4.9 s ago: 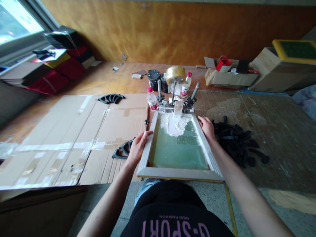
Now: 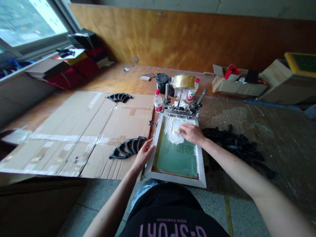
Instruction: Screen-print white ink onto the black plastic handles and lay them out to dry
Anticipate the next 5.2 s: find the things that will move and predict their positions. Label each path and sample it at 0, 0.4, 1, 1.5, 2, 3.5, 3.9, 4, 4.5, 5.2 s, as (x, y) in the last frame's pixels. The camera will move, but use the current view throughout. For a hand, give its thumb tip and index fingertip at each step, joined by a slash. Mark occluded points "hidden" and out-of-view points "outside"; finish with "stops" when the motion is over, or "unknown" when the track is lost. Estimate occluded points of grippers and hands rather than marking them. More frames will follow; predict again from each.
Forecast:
screen printing frame: (177, 149) (187, 137) (188, 119) (188, 119) (188, 119) (188, 119) (188, 119) (188, 119) (188, 119) (177, 148)
small wooden squeegee: (178, 130) (184, 107) stops
row of nested black handles: (129, 148) (129, 148) (129, 148) (117, 151) (108, 144) (114, 107) stops
black plastic handle: (116, 154) (116, 154) (116, 154) (116, 154) (106, 147) (108, 108) stops
black plastic handle: hidden hidden (166, 140) (115, 169) (105, 150) (104, 109) stops
black plastic handle: hidden hidden hidden hidden hidden hidden (220, 151) (218, 147) (180, 136) hidden
left hand: (155, 145)/(153, 140) (145, 123)/(154, 123) (158, 148)/(164, 150) (108, 167)/(118, 170) unknown
right hand: (179, 133)/(177, 130) (205, 115)/(204, 113) (171, 146)/(170, 144) (129, 154)/(131, 151) (124, 153)/(123, 148) (160, 142)/(158, 139) (219, 155)/(224, 149) (216, 151)/(222, 143) (183, 139)/(181, 137) (190, 120)/(191, 108)

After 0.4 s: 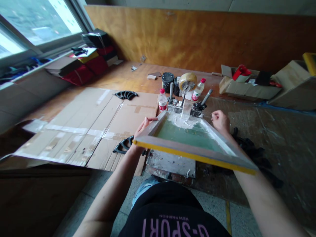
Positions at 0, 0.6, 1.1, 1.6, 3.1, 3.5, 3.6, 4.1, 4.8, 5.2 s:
screen printing frame: (188, 136) (189, 118) (189, 118) (189, 118) (189, 118) (189, 118) (189, 118) (189, 118) (178, 146) (178, 145)
small wooden squeegee: (187, 109) (187, 109) (187, 109) (187, 109) (187, 109) (187, 109) (187, 109) (187, 109) (187, 109) (180, 132)
row of nested black handles: (125, 145) (125, 145) (120, 145) (112, 138) (120, 104) stops
black plastic handle: (118, 149) (118, 149) (118, 149) (111, 141) (115, 104) stops
black plastic handle: hidden (167, 139) (118, 162) (109, 144) (111, 105) stops
black plastic handle: hidden hidden hidden hidden hidden (223, 154) (220, 149) (182, 136) hidden hidden
left hand: (148, 119)/(156, 121) (159, 145)/(165, 148) (111, 160)/(120, 164) unknown
right hand: (209, 116)/(208, 114) (172, 144)/(171, 143) (131, 149)/(134, 147) (126, 148)/(127, 144) (162, 139)/(160, 137) (221, 157)/(227, 152) (219, 153)/(225, 145) (185, 138)/(183, 136) (193, 120)/(195, 108) (183, 133)/(181, 133)

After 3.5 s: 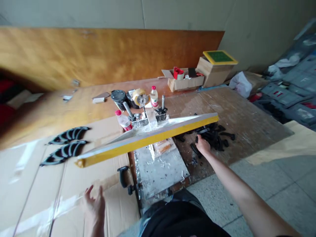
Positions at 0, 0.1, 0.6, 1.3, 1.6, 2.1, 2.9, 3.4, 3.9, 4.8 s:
screen printing frame: (151, 135) (151, 135) (151, 135) (161, 160) (160, 159) (161, 160) (162, 131) (162, 131) (162, 131) (162, 160)
small wooden squeegee: (151, 117) (151, 117) (151, 117) (151, 117) (157, 143) (158, 149) (154, 115) stops
black plastic handle: (197, 140) (194, 137) (160, 146) hidden hidden hidden (157, 145) (138, 162) (113, 183) (113, 183)
black plastic handle: hidden hidden hidden hidden hidden hidden hidden (182, 134) (174, 136) hidden
left hand: (102, 186)/(95, 185) (106, 179)/(100, 178) (115, 149)/(114, 146) (138, 168)/(133, 160) (139, 167)/(136, 161) (139, 167)/(135, 161) (138, 151)/(144, 149) unknown
right hand: (198, 143)/(199, 137) (194, 141)/(195, 132) (164, 147)/(161, 146) (162, 127)/(158, 116) (160, 143)/(158, 145) (160, 149)/(157, 150) (160, 151)/(160, 149) (183, 133)/(182, 133) (175, 139)/(174, 132) (163, 127)/(162, 119)

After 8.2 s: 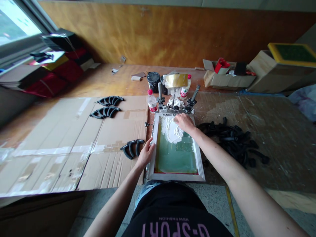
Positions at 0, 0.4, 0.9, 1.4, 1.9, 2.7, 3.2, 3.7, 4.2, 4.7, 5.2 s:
screen printing frame: (176, 146) (175, 146) (179, 146) (189, 119) (189, 119) (192, 119) (176, 146) (174, 146) (180, 145) (195, 116) (195, 116)
small wooden squeegee: (176, 119) (175, 131) (178, 111) (180, 103) (180, 103) (180, 103) (178, 116) (173, 132) (178, 110) (179, 102) (179, 102)
black plastic handle: hidden hidden hidden (174, 134) (118, 157) (120, 154) stops
black plastic handle: hidden hidden hidden hidden hidden (176, 134) hidden hidden hidden (175, 133) (111, 165)
left hand: (155, 144)/(153, 138) (155, 144)/(153, 138) (149, 136)/(153, 135) (163, 135)/(167, 136) (122, 154)/(125, 160) (141, 112)/(153, 114) (156, 145)/(153, 138) (155, 145)/(153, 138) (145, 133)/(152, 133) (160, 132)/(165, 133) (116, 161)/(122, 167)
right hand: (176, 122)/(174, 120) (178, 135)/(176, 137) (183, 111)/(182, 104) (175, 140)/(175, 138) unknown

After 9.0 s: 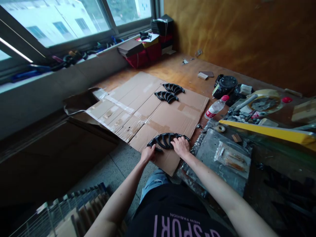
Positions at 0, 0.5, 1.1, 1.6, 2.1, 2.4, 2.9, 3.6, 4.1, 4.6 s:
screen printing frame: (272, 132) (272, 132) (272, 132) (272, 132) (272, 132) (272, 132) (272, 132) (232, 152) (207, 160) (207, 162)
small wooden squeegee: hidden hidden (265, 129) (265, 129) (265, 129) (265, 129) (265, 129) (265, 129) (245, 145) (237, 161)
black plastic handle: (173, 138) (172, 134) (168, 112) (170, 108) stops
black plastic handle: (167, 139) (167, 132) (164, 109) (165, 107) stops
black plastic handle: (161, 140) (162, 130) (160, 107) stops
black plastic handle: (157, 142) (157, 128) (156, 106) stops
black plastic handle: (153, 145) (151, 128) (150, 106) (153, 104) stops
black plastic handle: hidden hidden hidden hidden hidden (295, 205) (244, 162) hidden hidden hidden
left hand: (156, 144)/(156, 153) (162, 136)/(158, 131) (165, 117)/(160, 113) (168, 120)/(164, 109) unknown
right hand: (171, 142)/(174, 142) (168, 140)/(170, 136) (169, 136)/(170, 131) (274, 189)/(269, 184) (310, 225)/(301, 221) (289, 204)/(288, 205) (252, 165)/(248, 167) (239, 160)/(240, 155) (244, 148)/(243, 145) (241, 165)/(236, 163)

